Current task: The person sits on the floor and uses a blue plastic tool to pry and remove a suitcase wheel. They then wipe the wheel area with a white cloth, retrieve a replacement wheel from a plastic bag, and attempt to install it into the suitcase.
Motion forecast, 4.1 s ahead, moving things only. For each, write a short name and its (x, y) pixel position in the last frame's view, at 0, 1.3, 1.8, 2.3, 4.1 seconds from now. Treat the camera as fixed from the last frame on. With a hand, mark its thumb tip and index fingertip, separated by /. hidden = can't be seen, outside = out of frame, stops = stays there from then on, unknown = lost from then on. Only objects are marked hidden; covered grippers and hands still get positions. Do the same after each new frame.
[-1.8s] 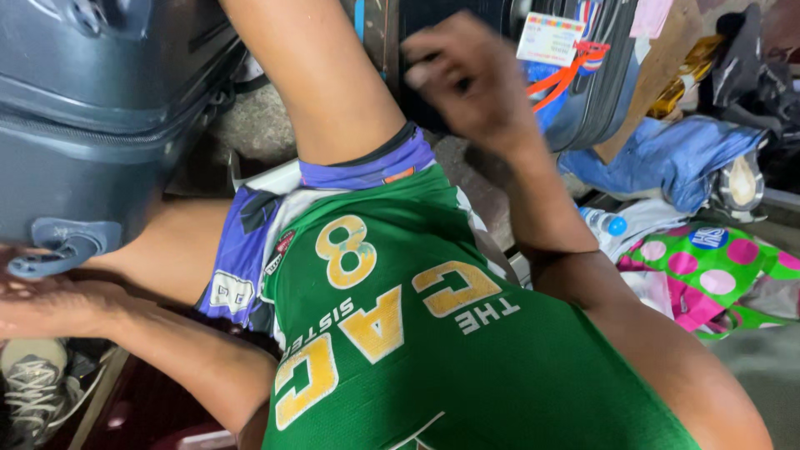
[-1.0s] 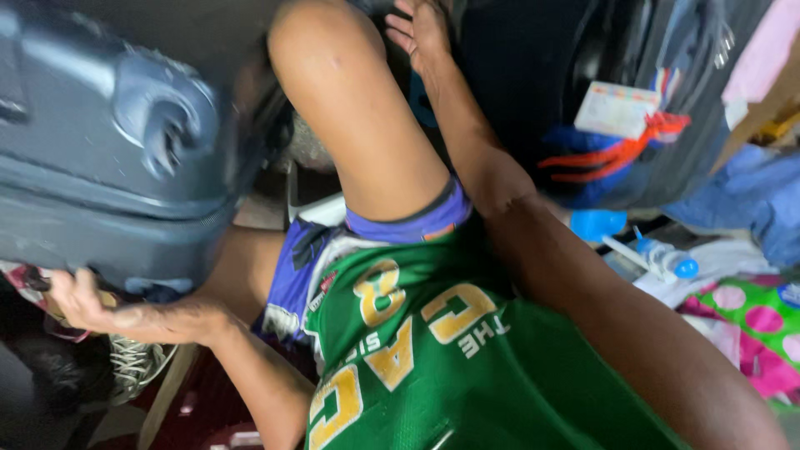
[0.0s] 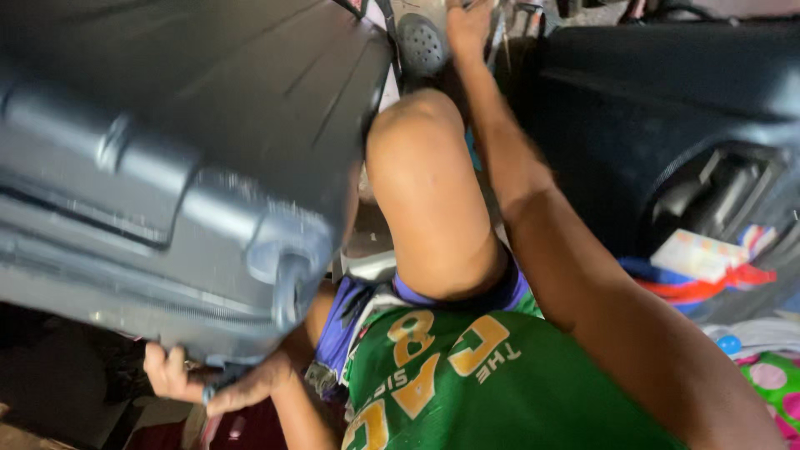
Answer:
blue-gray hard-shell suitcase: (169, 175) (226, 378) (240, 371) (262, 340) (254, 341)
small white cloth: hidden hidden (419, 235) (271, 349) hidden
left hand: (212, 403)/(180, 343) (227, 427)/(181, 365) (216, 435)/(156, 369) (197, 404)/(159, 351) (206, 426)/(170, 363)

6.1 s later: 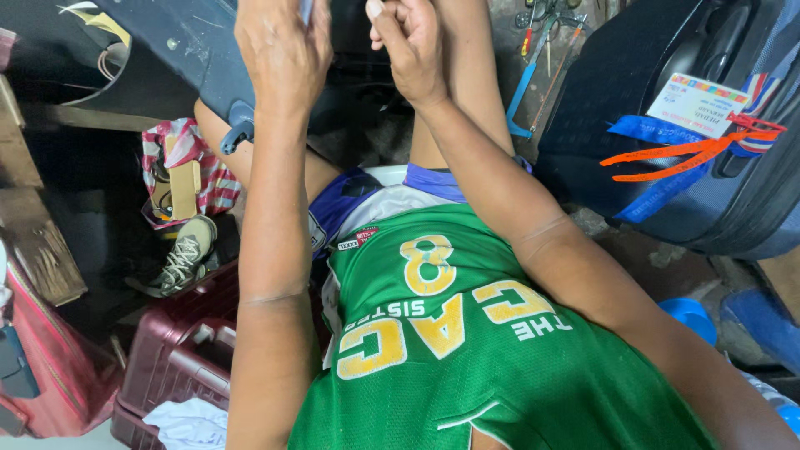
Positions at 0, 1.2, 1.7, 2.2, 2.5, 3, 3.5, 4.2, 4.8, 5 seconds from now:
small white cloth: hidden (251, 76) (276, 132) (296, 118) (295, 121) (294, 123) (294, 129) stops
left hand: outside (115, 131)/(125, 142) (186, 133)/(173, 131) (191, 138)/(174, 135) (188, 138)/(149, 120) (193, 123)/(161, 108) (97, 123)/(123, 139) (159, 117)/(175, 112) (150, 122)/(166, 117) (157, 119)/(169, 115)
right hand: (377, 8)/(376, 19) (245, 76)/(250, 54) (278, 131)/(269, 117) (295, 118)/(285, 105) (293, 121)/(287, 107) (295, 125)/(288, 110) (288, 130)/(283, 115) stops

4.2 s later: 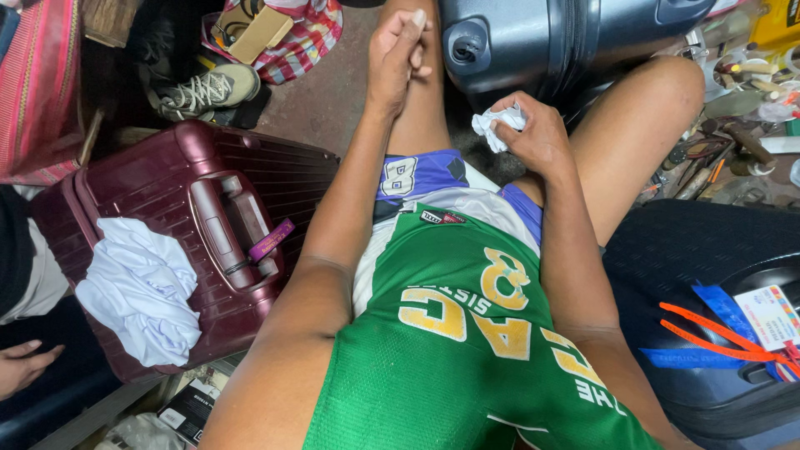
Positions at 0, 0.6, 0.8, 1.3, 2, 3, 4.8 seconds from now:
left hand: (418, 21)/(427, 27) (406, 17)/(414, 23) (414, 20)/(418, 24) (410, 20)/(416, 21) (407, 15)/(416, 10) (410, 17)/(416, 20) (427, 20)/(416, 8)

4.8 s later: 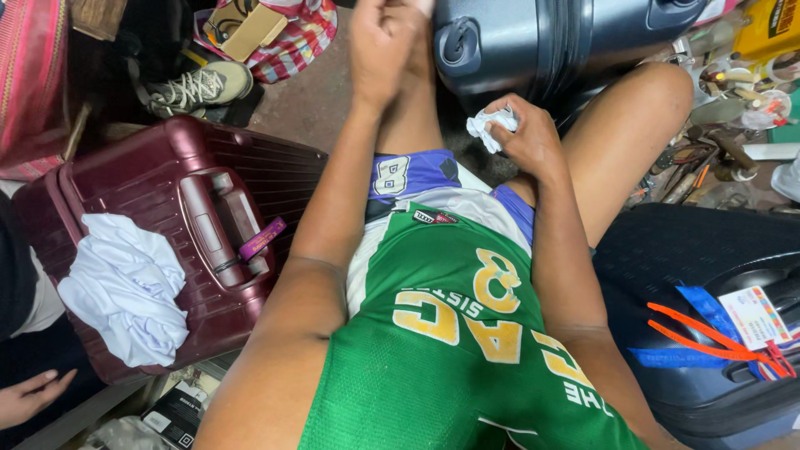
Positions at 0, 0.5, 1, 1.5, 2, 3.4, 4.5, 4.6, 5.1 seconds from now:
small white cloth: (491, 127) (493, 129) (489, 129) (502, 148) hidden hidden hidden hidden hidden
clear plastic bag of wheels: hidden (122, 29) (317, 14) (511, 84) (584, 145) (544, 136) (526, 126) (522, 116) (537, 107)
left hand: (415, 10)/outside (105, 51)/(68, 23) (365, 16)/outside (506, 123)/(510, 47) (572, 180)/(584, 110) (533, 94)/(532, 105) (525, 98)/(523, 109) (519, 101)/(516, 110) (536, 111)/(533, 110)
right hand: (487, 126)/(491, 112) (490, 129)/(494, 115) (489, 132)/(492, 114) (524, 134)/(515, 116) (573, 175)/(592, 128) (563, 153)/(561, 127) (546, 141)/(543, 118) (546, 134)/(549, 115) (532, 131)/(537, 125)

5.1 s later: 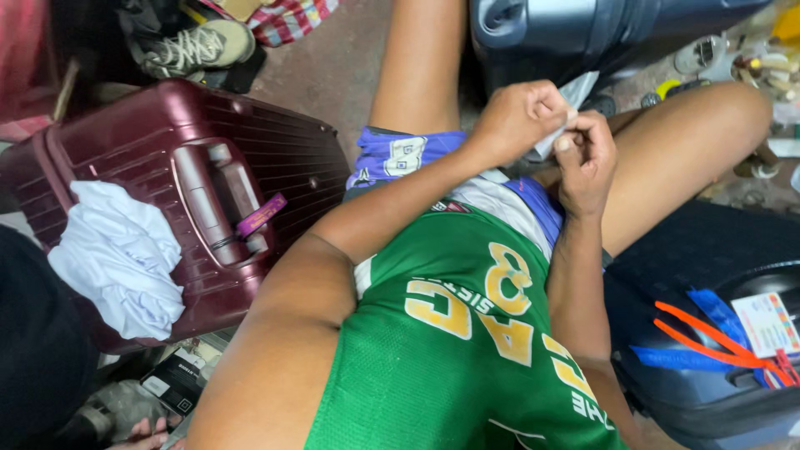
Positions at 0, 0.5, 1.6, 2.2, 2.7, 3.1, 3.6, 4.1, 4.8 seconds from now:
clear plastic bag of wheels: (566, 110) (558, 111) (553, 140) (558, 138) (586, 143) (595, 150) (571, 143) (578, 147) (563, 141)
black replacement wheel: hidden hidden hidden hidden hidden hidden hidden (590, 138) (535, 108)
left hand: (565, 114)/(561, 113) (571, 120)/(559, 129) (556, 126)/(550, 137) (555, 140)/(543, 148) (554, 135)/(547, 135) (581, 138)/(572, 149) (584, 143)/(584, 134) (580, 168)/(599, 130) (541, 86)/(547, 79)
right hand: (558, 136)/(564, 129) (548, 132)/(557, 130) (564, 143)/(563, 144) (557, 151)/(559, 158) (614, 152)/(604, 160) (629, 161)/(612, 136) (622, 162)/(623, 128) (597, 166)/(616, 142) (593, 166)/(626, 138)

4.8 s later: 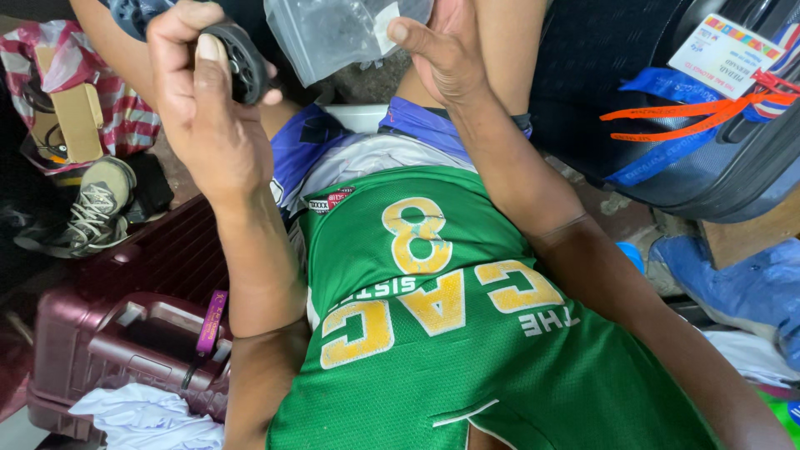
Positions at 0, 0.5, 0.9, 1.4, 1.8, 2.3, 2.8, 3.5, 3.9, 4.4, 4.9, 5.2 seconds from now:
clear plastic bag of wheels: (344, 31) (395, 54) (368, 54) (356, 62) (353, 66) (372, 58) (390, 49) (639, 7) outside outside outside hidden
black replacement wheel: (238, 63) (294, 104) (281, 97) (293, 86) (302, 77) (294, 85) (306, 106) (301, 114) (328, 89) (342, 55) (355, 57) (373, 73)
black replacement wheel: hidden hidden hidden hidden hidden (334, 44) (310, 45) (284, 55) (334, 44) (351, 31) (375, 38) (404, 23)
left hand: (209, 38)/(212, 18) (285, 60)/(290, 63) (307, 63)/(307, 48) (355, 58)/(338, 31) (346, 59)/(329, 37) (324, 52)/(311, 39) (267, 40)/(288, 28) (283, 56)/(309, 39) (315, 20)/(346, 10) (339, 10)/(364, 20) (365, 18)/(376, 13) (386, 33)/(385, 14)
right hand: (395, 32)/outside (438, 12)/outside (431, 3)/outside (404, 16)/(380, 6) (396, 19)/(373, 8) outside/(390, 1) (407, 8)/(375, 12) outside outside outside outside outside

